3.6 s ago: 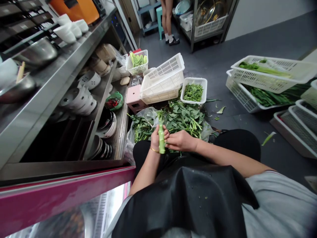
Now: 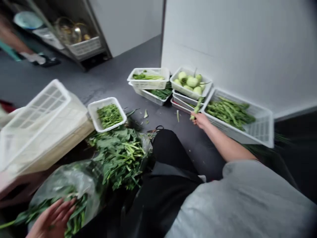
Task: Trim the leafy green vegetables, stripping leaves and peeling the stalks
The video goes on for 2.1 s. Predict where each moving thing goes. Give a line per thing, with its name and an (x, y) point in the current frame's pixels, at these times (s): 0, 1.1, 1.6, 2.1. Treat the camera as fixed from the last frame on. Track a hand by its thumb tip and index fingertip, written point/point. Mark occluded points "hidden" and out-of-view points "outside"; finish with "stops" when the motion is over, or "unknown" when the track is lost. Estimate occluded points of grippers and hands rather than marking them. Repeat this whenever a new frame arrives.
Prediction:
leafy green vegetable stem: hidden (52, 216) (49, 215) outside
left hand: (57, 202)/(64, 197) (83, 213)/(68, 214) (76, 216)/(69, 217) outside
right hand: (191, 111)/(193, 115) (131, 151)/(132, 150) unknown

